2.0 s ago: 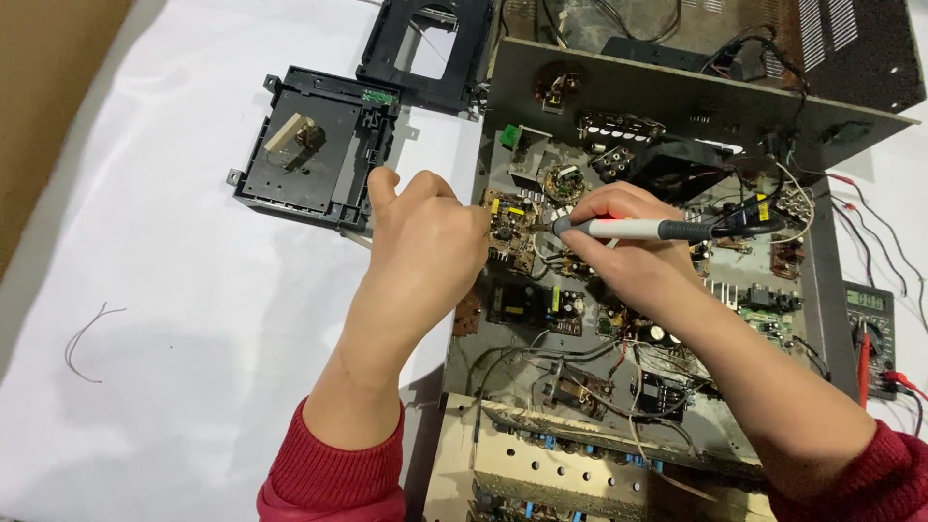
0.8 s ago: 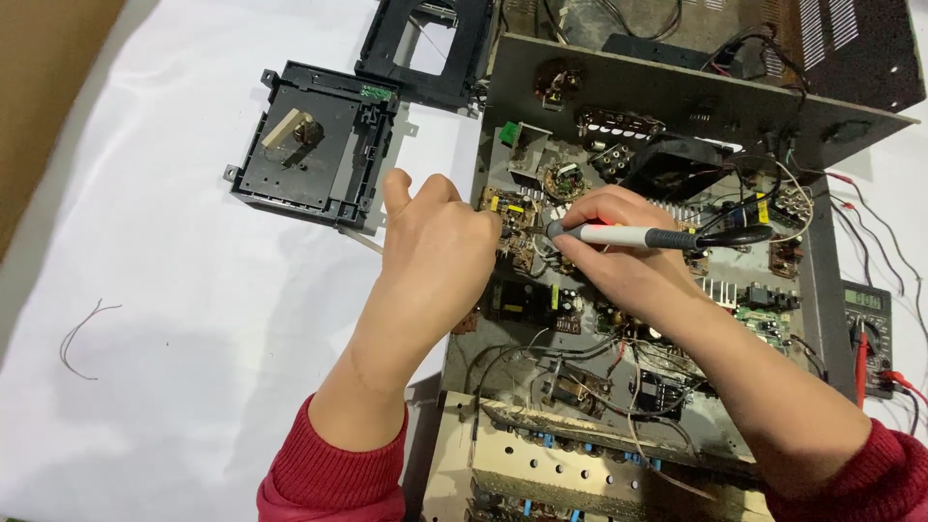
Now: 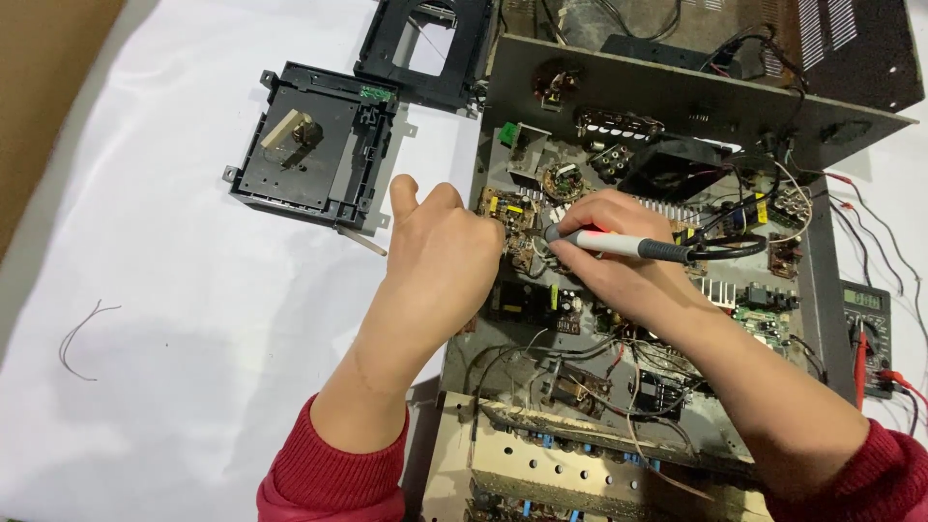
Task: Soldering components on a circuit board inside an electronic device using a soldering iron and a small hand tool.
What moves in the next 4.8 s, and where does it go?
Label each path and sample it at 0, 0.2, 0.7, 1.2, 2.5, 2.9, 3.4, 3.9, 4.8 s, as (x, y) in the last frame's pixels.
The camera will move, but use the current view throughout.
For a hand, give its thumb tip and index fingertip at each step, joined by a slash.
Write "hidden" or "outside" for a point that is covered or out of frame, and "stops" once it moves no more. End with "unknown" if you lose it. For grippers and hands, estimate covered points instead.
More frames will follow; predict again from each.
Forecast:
white and gray soldering iron: (608, 242) (608, 242) (611, 248) (607, 249) (606, 251) (609, 257) (606, 259) stops
left hand: (463, 249)/(471, 265) (466, 251)/(475, 266) (457, 252)/(465, 265) (458, 251)/(465, 267) (458, 253)/(470, 265) (451, 257)/(465, 267) stops
right hand: (557, 237)/(557, 231) (556, 238)/(557, 230) (556, 245)/(557, 242) (551, 247)/(554, 241) (549, 246)/(552, 239) (549, 253)/(551, 247) stops

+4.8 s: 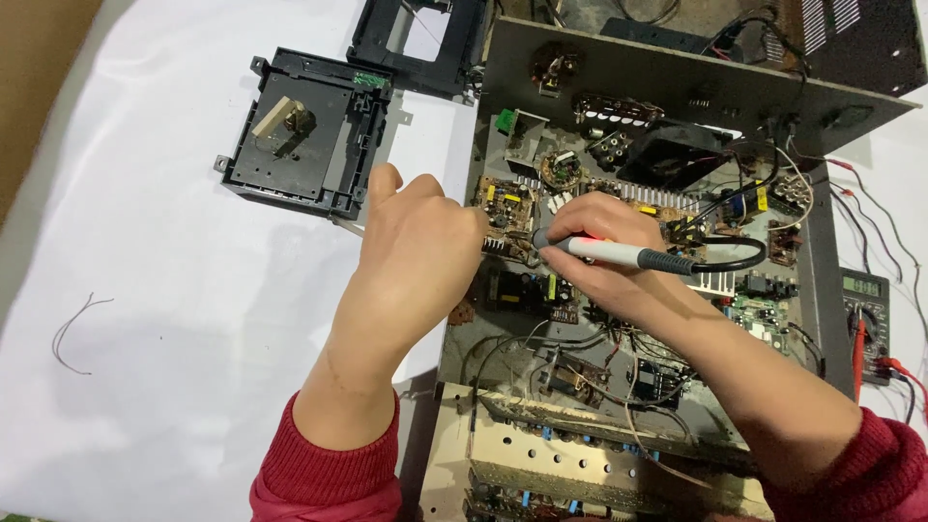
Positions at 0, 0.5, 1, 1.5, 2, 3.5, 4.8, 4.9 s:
white and gray soldering iron: (603, 251) (623, 242) (615, 248) (616, 249) (615, 250) (601, 243) (610, 226) (604, 227)
left hand: (443, 246)/(462, 255) (460, 239)/(463, 250) (455, 247)/(469, 261) (458, 252)/(469, 265) (461, 250)/(471, 265) (406, 243)/(432, 264) (442, 206)/(449, 227) (451, 210)/(456, 230)
right hand: (540, 241)/(546, 238) (556, 239)/(561, 237) (552, 245)/(555, 241) (553, 245)/(556, 243) (552, 245)/(554, 244) (537, 244)/(541, 234) (548, 221)/(551, 207) (550, 222)/(548, 209)

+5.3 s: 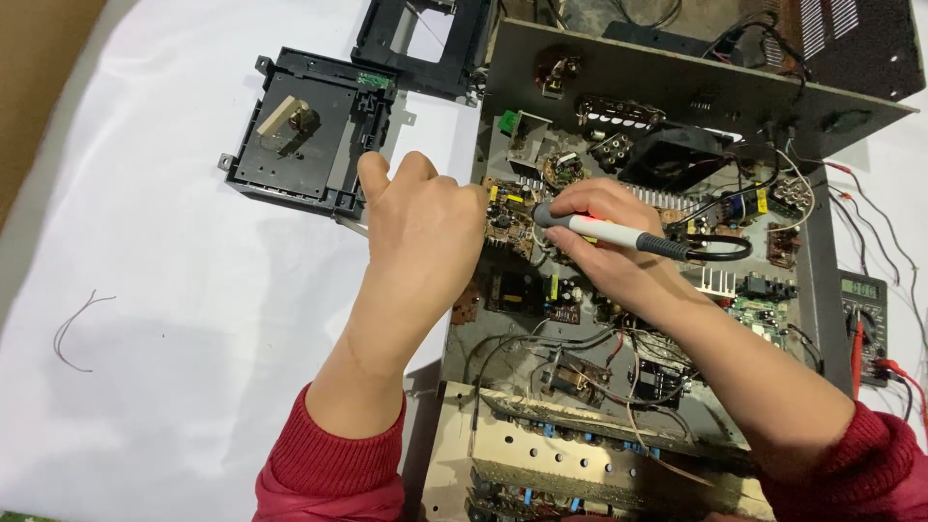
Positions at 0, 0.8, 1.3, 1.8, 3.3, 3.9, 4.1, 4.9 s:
white and gray soldering iron: (602, 229) (616, 226) (637, 208) (625, 211) (576, 141) (589, 156) (639, 152) (569, 216)
left hand: (453, 216)/(461, 232) (454, 220)/(466, 231) (479, 206)/(487, 225) (492, 217)/(499, 229) (462, 222)/(471, 235) (442, 214)/(457, 222) (409, 219)/(425, 236) (431, 232)/(443, 248)
right hand: (547, 224)/(548, 210) (558, 222)/(555, 206) (576, 207)/(581, 195) (569, 209)/(573, 195) (533, 171)/(536, 160) (544, 182)/(543, 172) (565, 177)/(567, 169) (526, 225)/(521, 209)

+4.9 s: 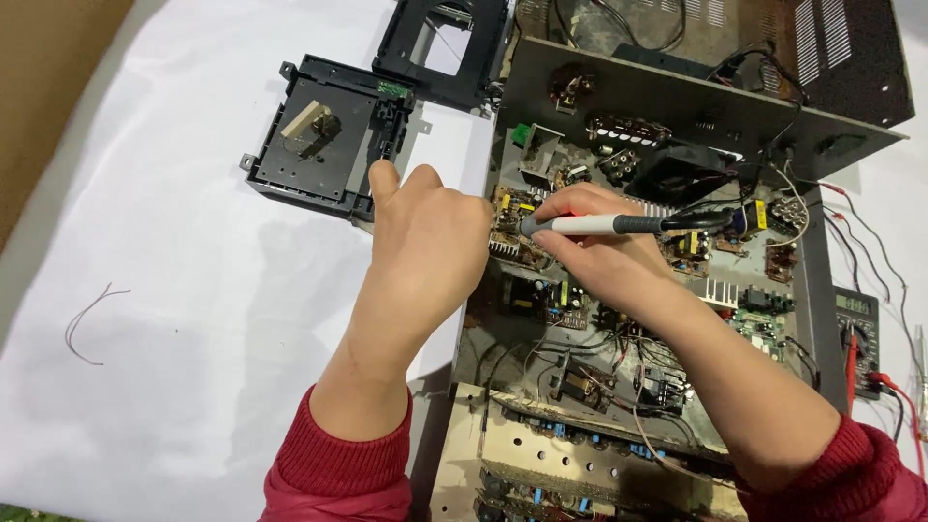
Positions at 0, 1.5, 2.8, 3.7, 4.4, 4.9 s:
white and gray soldering iron: (583, 225) (645, 216) (616, 226) (624, 224) (617, 229) (612, 230)
small yellow tool with thin wire tip: hidden (485, 277) (472, 258) (412, 295) (430, 305) (435, 309)
left hand: (450, 235)/(462, 251) (474, 270)/(456, 300) (450, 253)/(455, 275) (430, 286)/(435, 287) (444, 288)/(447, 289) (450, 292)/(453, 294)
right hand: (541, 232)/(536, 217) (593, 246)/(599, 245) (564, 251)/(567, 243) stops

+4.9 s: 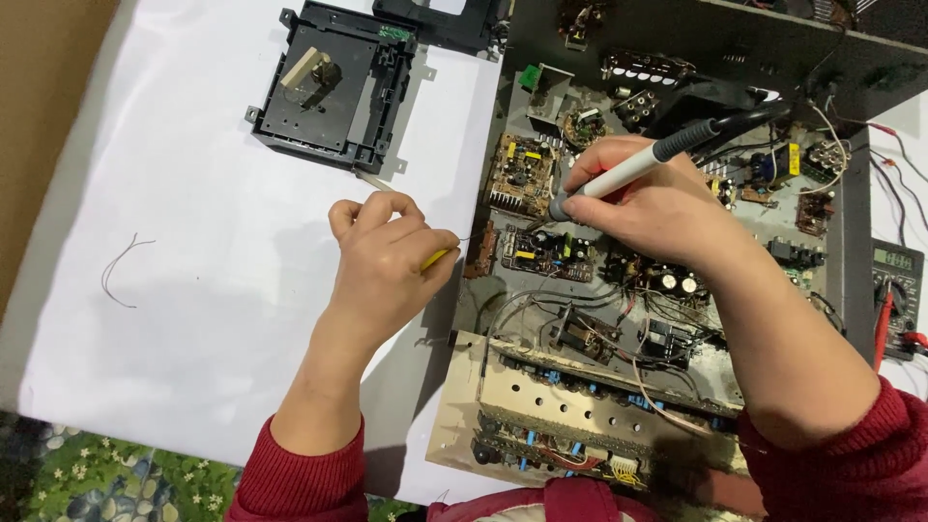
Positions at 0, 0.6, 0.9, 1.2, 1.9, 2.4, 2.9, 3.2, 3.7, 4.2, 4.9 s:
white and gray soldering iron: (616, 175) (612, 178) (611, 178) (610, 183) (599, 190) (599, 190) (658, 168) (620, 186) (619, 188) (619, 186) (613, 193)
small yellow tool with thin wire tip: (434, 258) (436, 257) (436, 257) (437, 258) (438, 258) (436, 259) (436, 280) (442, 278) (446, 281) (458, 298) (468, 305)
left hand: (449, 241)/(451, 243) (451, 243)/(453, 244) (451, 244)/(452, 245) (452, 246)/(453, 245) (452, 248)/(454, 247) (452, 247)/(454, 246) (462, 270)/(456, 282) (467, 271)/(461, 279) (468, 270)/(466, 280) (477, 278)/(478, 289) (484, 283)/(476, 301)
right hand: (569, 203)/(568, 192) (564, 206)/(564, 194) (563, 206)/(564, 196) (562, 206)/(559, 198) (561, 212)/(558, 204) (562, 208)/(557, 203) (605, 208)/(607, 210) (579, 224)/(583, 228) (578, 224)/(582, 228) (578, 226)/(577, 224) (574, 231)/(572, 228)

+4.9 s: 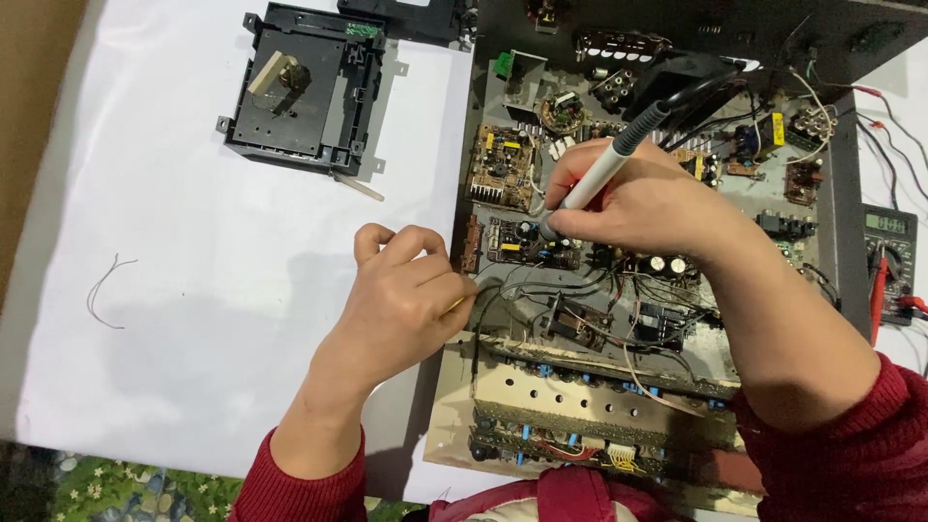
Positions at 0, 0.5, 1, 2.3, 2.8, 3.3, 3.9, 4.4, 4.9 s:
white and gray soldering iron: (593, 178) (593, 178) (640, 165) (625, 166) stops
small yellow tool with thin wire tip: (454, 303) (454, 303) (464, 293) (478, 303) stops
left hand: (468, 279)/(462, 299) (468, 279)/(460, 298) (485, 271)/(482, 286) (490, 275)/(490, 293) (491, 275)/(493, 292) (496, 270)/(497, 292) (498, 274)/(497, 293) stops
right hand: (556, 220)/(554, 217) (553, 224)/(555, 220) (605, 212)/(609, 215) (592, 218)/(595, 214) (595, 217)/(597, 214) (601, 212)/(604, 212) (598, 210)/(597, 211) (597, 210)/(599, 212) (595, 215)/(610, 212)

